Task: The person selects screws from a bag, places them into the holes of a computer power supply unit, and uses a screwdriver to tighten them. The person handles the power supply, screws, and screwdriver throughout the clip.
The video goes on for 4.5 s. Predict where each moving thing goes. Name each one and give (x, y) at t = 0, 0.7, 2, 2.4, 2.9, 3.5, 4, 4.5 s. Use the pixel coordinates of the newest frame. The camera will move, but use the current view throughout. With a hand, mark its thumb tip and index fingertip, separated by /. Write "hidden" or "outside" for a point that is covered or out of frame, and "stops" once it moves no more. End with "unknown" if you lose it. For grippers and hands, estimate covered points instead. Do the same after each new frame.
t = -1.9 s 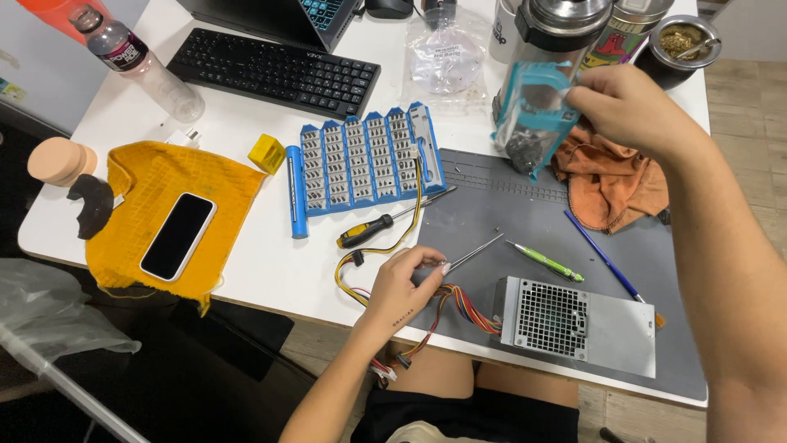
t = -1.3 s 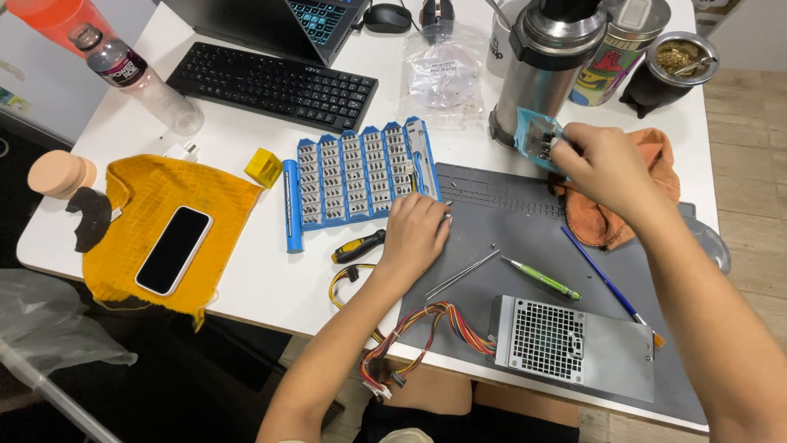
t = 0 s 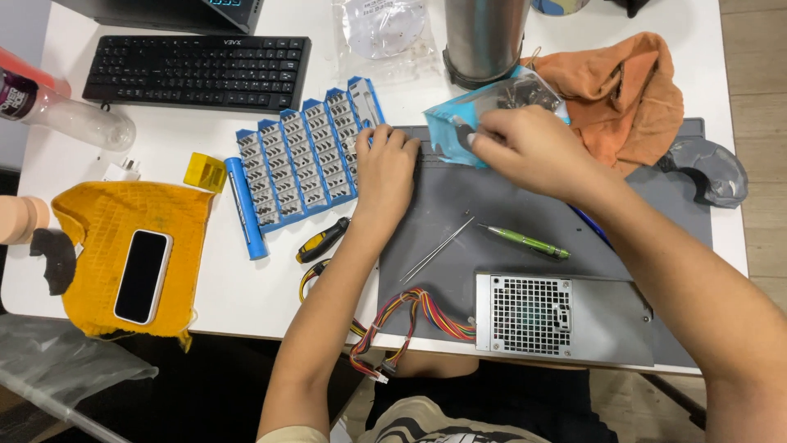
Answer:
blue and clear plastic bag of screws: (494, 113) (485, 137) stops
green precision screwdriver: (525, 241) (525, 241) (525, 241) (525, 241) (525, 241) (521, 236) (556, 244) (532, 297)
left hand: (404, 153)/(416, 145) (391, 172)/(395, 175) (500, 302)/(499, 302) (516, 311)/(506, 299) (499, 301)/(500, 302) (479, 318)/(481, 308) (453, 312)/(457, 312) (517, 302)/(529, 274)
right hand: (475, 138)/(501, 155) (459, 180)/(484, 187) (577, 389)/(570, 292) (579, 390)/(567, 295) (576, 389)/(565, 294) (543, 262)/(567, 234) (591, 253)/(568, 233) (539, 314)/(523, 278)

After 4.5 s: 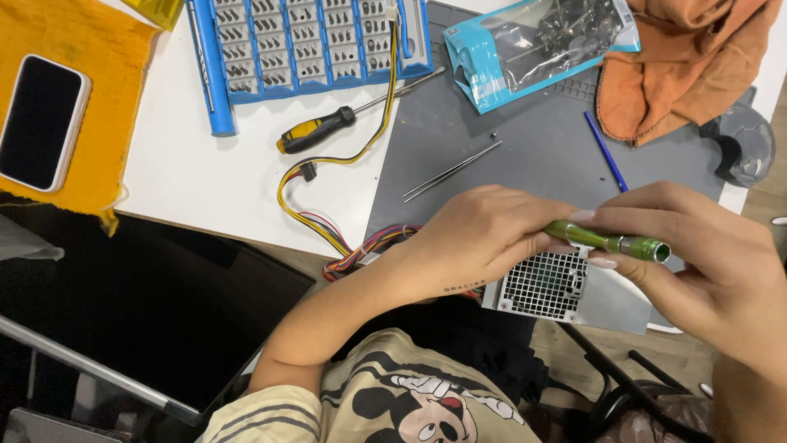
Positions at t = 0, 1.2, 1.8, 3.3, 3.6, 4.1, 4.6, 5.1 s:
green precision screwdriver: (596, 240) (581, 244) (583, 250) hidden hidden hidden (578, 241) (571, 241)
metal tweezers: (453, 171) (453, 171) (453, 171) (601, 285) (578, 281) (594, 288) (614, 297) (631, 316)
left hand: (561, 243)/(582, 215) (549, 252)/(562, 239) (610, 263)/(599, 238) (584, 281)/(604, 268) (593, 278)/(615, 262) (606, 249)/(638, 242) (597, 247)/(598, 248) (582, 241)/(587, 250)
right hand: (598, 260)/(589, 217) (560, 255)/(566, 237) (570, 243)/(587, 255) (634, 313)/(626, 284) (630, 308)/(590, 291) (588, 289)/(581, 301) (585, 292)/(589, 284) (667, 317)/(600, 322)

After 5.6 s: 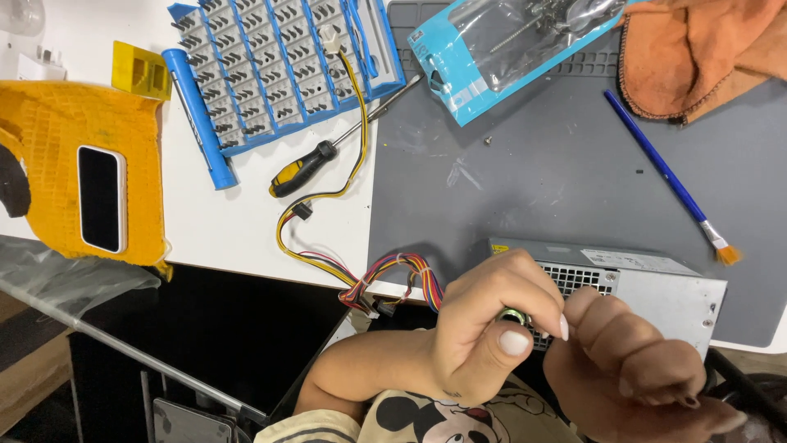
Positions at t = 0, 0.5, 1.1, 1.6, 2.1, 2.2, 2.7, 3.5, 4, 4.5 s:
green precision screwdriver: (512, 319) (520, 320) (530, 335) hidden hidden hidden (510, 331) hidden hidden hidden
metal tweezers: (670, 394) (638, 422) (646, 431) (679, 433) outside outside outside outside (698, 440) outside
left hand: (516, 332)/(558, 326) (532, 332)/(565, 333) (543, 351)/(567, 338) (492, 316)/(527, 359) (577, 382)/(541, 381) (564, 386)/(513, 368) (485, 320)/(520, 349) (532, 339)/(545, 325) (549, 329)/(532, 351) (549, 334)/(551, 314)
right hand: (733, 409)/(631, 391) (662, 395)/(610, 392) (660, 399)/(612, 390) (671, 403)/(615, 391) (669, 399)/(618, 385) (673, 400)/(620, 387) stops

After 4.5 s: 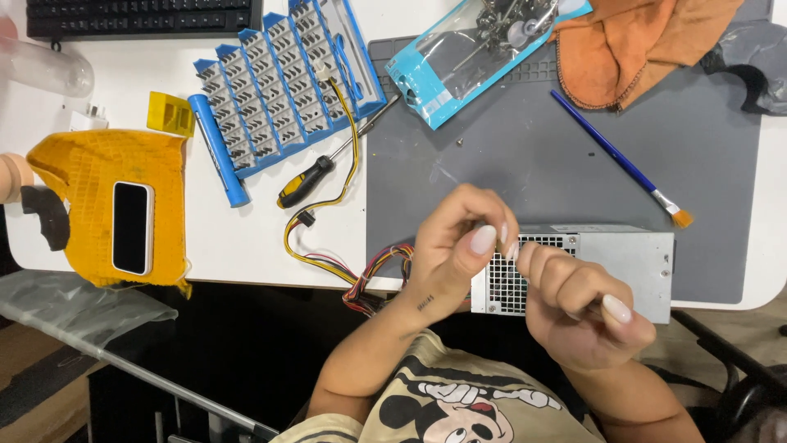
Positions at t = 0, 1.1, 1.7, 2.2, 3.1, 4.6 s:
green precision screwdriver: hidden hidden hidden (479, 275) hidden (503, 266)
left hand: (488, 234)/(500, 236) (425, 243)/(467, 270) (502, 283)/(464, 272) (474, 294)/(503, 274) (481, 270)/(509, 288) (494, 266)/(523, 279)

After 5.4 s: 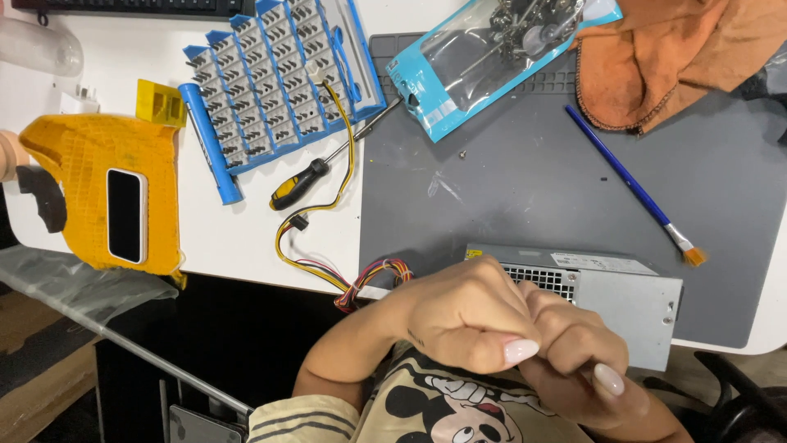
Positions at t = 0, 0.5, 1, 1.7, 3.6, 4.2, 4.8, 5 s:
grey power supply unit with cables: (575, 304) (575, 304) (575, 304) (530, 316) (511, 311) stops
green precision screwdriver: hidden hidden (415, 414) (412, 272) hidden (558, 395) (685, 376) (688, 374)
metal tweezers: (588, 373) (584, 368) (766, 388) hidden (479, 413) (501, 348) (484, 280) (481, 329)
left hand: (526, 344)/(480, 338) (529, 305)/(476, 309) (458, 403)/(431, 384) (430, 262)/(429, 265) (476, 373)/(484, 382) (469, 399)/(489, 389) (476, 327)/(489, 321) (489, 308)/(500, 307)
right hand: (610, 377)/(566, 375) (602, 369)/(570, 370) (730, 415)/outside (513, 388)/(587, 401) unknown

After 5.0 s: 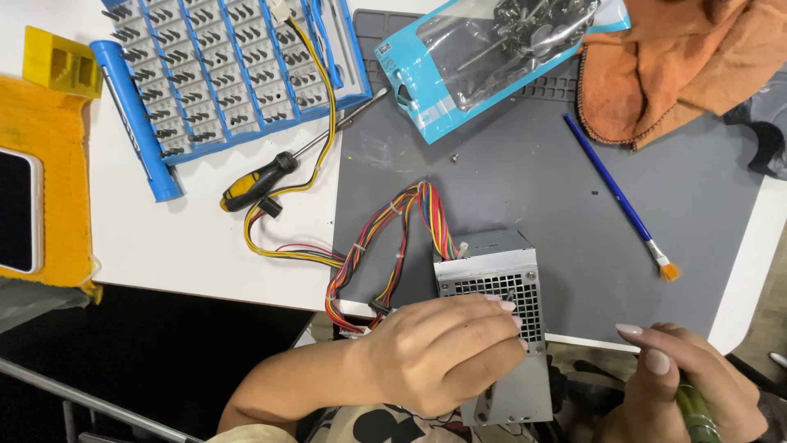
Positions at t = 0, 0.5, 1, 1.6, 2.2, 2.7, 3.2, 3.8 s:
grey power supply unit with cables: (496, 330) (497, 334) (493, 334) (488, 328) (489, 324) (483, 309) (475, 312) (477, 310)
green precision screwdriver: (695, 413) (719, 383) (661, 355) (601, 333) (556, 295) (553, 299) (555, 300) (542, 294)
metal tweezers: (492, 375) (494, 386) (460, 400) (454, 397) (451, 387) (436, 378) (414, 367) (412, 363)
left hand: (502, 351)/(510, 347) outside/(518, 391) (435, 420)/(490, 389) (426, 419)/(483, 387) (423, 414)/(480, 376) (412, 389)/(467, 362) (389, 373)/(446, 353) (394, 344)/(444, 350)
right hand: (653, 338)/(627, 326) (688, 350)/(623, 316) (623, 344)/(622, 323) (566, 337)/(571, 316) (620, 347)/(574, 292) (610, 328)/(598, 345) (553, 296)/(574, 335) (601, 323)/(587, 347)

